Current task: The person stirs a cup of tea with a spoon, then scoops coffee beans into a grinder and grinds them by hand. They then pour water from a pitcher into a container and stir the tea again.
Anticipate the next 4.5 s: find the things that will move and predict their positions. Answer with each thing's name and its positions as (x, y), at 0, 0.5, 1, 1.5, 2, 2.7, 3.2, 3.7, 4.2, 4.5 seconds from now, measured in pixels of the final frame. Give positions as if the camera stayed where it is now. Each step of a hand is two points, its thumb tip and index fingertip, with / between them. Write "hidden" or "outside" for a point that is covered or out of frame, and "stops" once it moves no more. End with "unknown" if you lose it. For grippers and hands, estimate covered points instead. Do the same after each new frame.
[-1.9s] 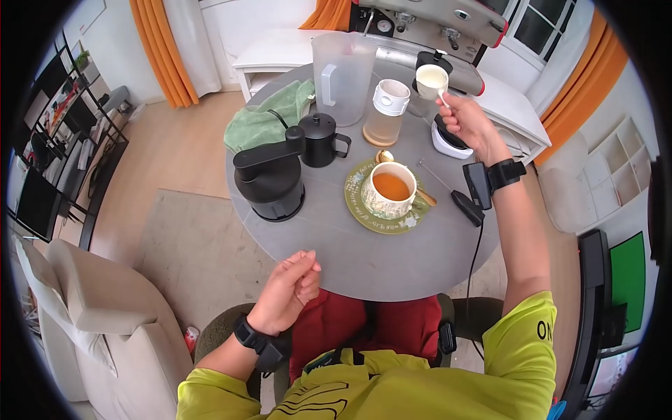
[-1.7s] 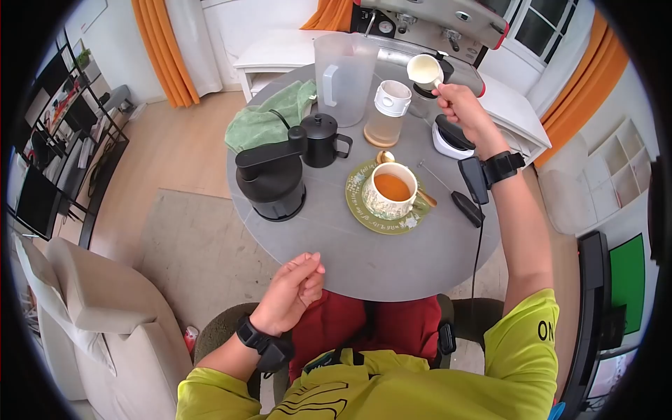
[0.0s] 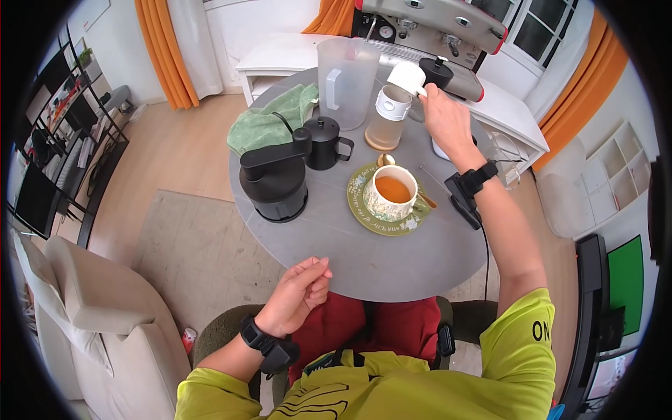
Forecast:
small white cup with stick handle: (406, 79) (435, 125) (423, 141) (426, 143) stops
black handheld milk frother: (465, 211) hidden hidden hidden (469, 214) (505, 170) (463, 91) (452, 85) (456, 73) (447, 54)
left hand: (323, 259)/(325, 274) (323, 264)/(325, 280) (322, 266)/(324, 282) (322, 269)/(324, 285) (327, 275)/(328, 289) (333, 287)/(334, 302) (329, 289)/(328, 304) stops
right hand: (422, 98)/(432, 98) (450, 128)/(445, 140) (437, 147)/(431, 158) (445, 145)/(445, 162) (459, 216)/(468, 204) (500, 171)/(503, 159) (473, 86)/(466, 78) (464, 91)/(459, 77) (456, 79)/(453, 78) (449, 67)/(438, 64)

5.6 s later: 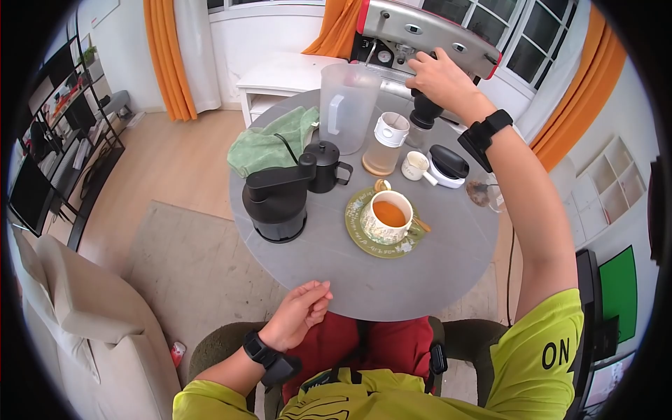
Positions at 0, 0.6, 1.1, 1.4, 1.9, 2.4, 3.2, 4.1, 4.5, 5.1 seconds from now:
black handheld milk frother: (422, 80) (425, 80) (431, 83) (446, 89) (462, 117) (455, 222) (448, 236) stops
left hand: (326, 283)/(326, 297) (326, 285)/(326, 299) (327, 287)/(327, 300) (327, 288)/(327, 301) (329, 290)/(329, 303) stops
right hand: (424, 83)/(417, 85) (432, 85)/(420, 84) (439, 87)/(430, 85) (456, 89)/(441, 83) (461, 125)/(460, 110) (451, 227)/(458, 213) (446, 219)/(457, 197) (384, 131)/(399, 103) stops

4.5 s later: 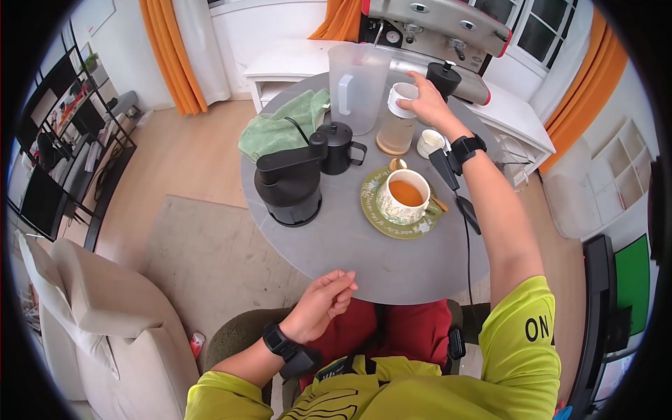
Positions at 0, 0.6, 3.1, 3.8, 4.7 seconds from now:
white cylindrical filter dripper: (402, 102) (405, 105) (437, 133) (427, 142) (427, 142)
right hand: (397, 104)/(409, 75) (397, 105)/(412, 76) (434, 130)/(454, 107) (392, 133)/(406, 91) (387, 118)/(403, 81)

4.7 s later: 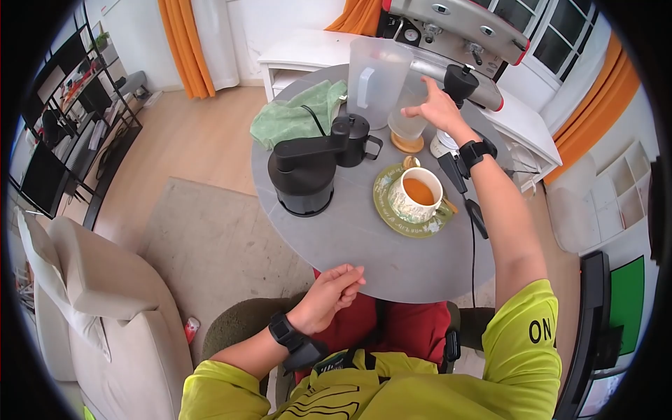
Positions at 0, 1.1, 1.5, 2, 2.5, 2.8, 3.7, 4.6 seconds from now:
clear ribbed glass: (408, 119) (414, 122) (416, 121) (412, 125) (415, 128) (417, 130) (419, 129) (413, 130)
left hand: (359, 269)/(359, 283) (359, 270)/(358, 283) (359, 268)/(358, 282) (351, 262)/(351, 276) (343, 254)/(343, 268) (340, 252)/(342, 267) unknown

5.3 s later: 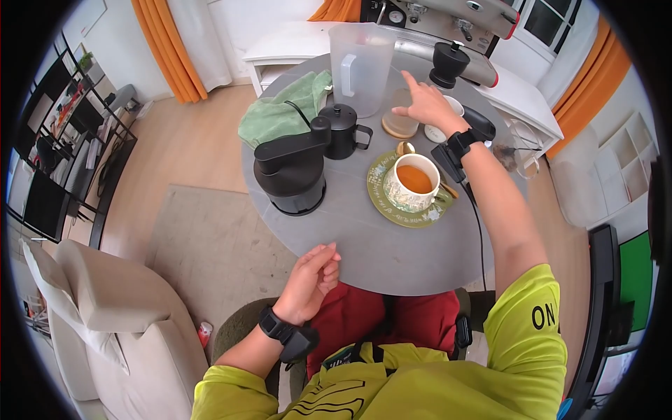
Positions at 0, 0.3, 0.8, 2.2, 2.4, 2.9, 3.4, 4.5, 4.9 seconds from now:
small white cup with stick handle: (434, 133) (434, 133) (434, 133) (434, 133) (434, 133) (440, 128) (438, 128) (434, 63) (432, 52)
white cylindrical filter dripper: (446, 113) (446, 113) (451, 117) (411, 90) stops
left hand: (332, 245)/(334, 259) (304, 229)/(309, 244) (311, 235)/(315, 250) unknown
right hand: (398, 111)/(408, 72) (438, 80)/(451, 61) (439, 117)/(457, 89) (410, 88)/(429, 58) (453, 98)/(465, 88) (455, 136)/(454, 154) (450, 131)/(447, 141) (449, 76)/(454, 77) (448, 73)/(455, 70)

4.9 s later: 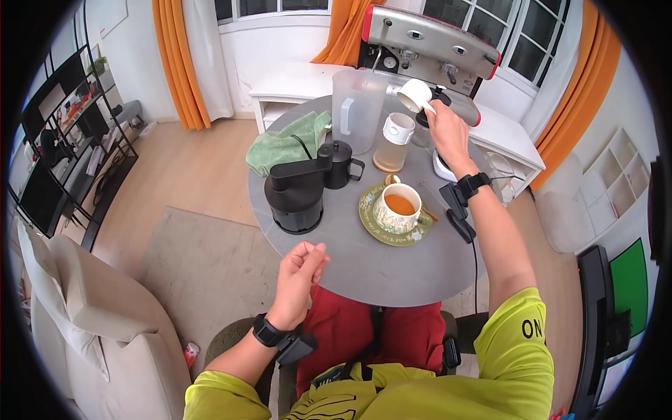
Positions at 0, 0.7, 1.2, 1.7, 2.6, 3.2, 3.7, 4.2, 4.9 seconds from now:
small white cup with stick handle: (414, 96) (408, 99) (415, 101) (436, 136) (423, 162) stops
right hand: (428, 112)/(433, 109) (423, 117)/(429, 112) (430, 117)/(434, 116) (450, 142)/(441, 150) (435, 169)/(432, 178) (431, 138)/(445, 133) (391, 132)/(409, 107) (395, 117)/(411, 89) (395, 121)/(415, 93)

